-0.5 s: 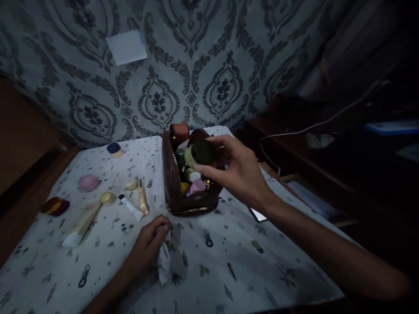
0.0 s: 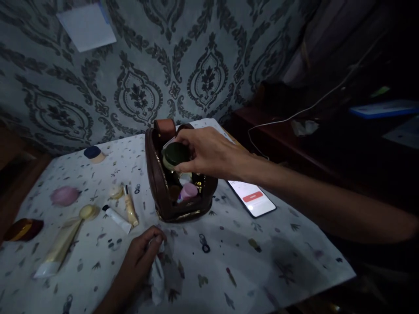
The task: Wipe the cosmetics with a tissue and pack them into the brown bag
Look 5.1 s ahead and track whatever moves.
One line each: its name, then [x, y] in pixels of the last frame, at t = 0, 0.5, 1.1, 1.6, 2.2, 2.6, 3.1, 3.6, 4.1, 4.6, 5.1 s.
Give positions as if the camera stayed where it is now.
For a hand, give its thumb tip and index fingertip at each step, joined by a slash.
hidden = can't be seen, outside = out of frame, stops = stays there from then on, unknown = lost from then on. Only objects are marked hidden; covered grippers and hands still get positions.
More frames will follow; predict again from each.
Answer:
green jar with dark lid: [175, 156] [188, 146] [184, 154] [179, 154] [181, 165] [179, 169] hidden hidden hidden hidden hidden
crumpled white tissue: [157, 276] [159, 261] [156, 277] [156, 279] [161, 270] [159, 277] [159, 274] [159, 277] [158, 273] [139, 276] [76, 237]
left hand: [161, 234]/[163, 246] [163, 238]/[163, 251] [160, 238]/[162, 250] [162, 240]/[163, 254] [163, 241]/[164, 254] [164, 241]/[165, 254] [162, 242]/[164, 253] [163, 242]/[164, 254] [163, 240]/[166, 252] [146, 232]/[150, 243] [68, 212]/[76, 214]
right hand: [177, 165]/[175, 151] [189, 154]/[188, 142] [180, 159]/[180, 150] [180, 161]/[180, 153] [185, 171]/[183, 163] [189, 172]/[179, 165] [172, 174]/[177, 165] [169, 180]/[169, 174] [170, 169]/[172, 167] [180, 217]/[177, 227] [154, 270]/[148, 282]

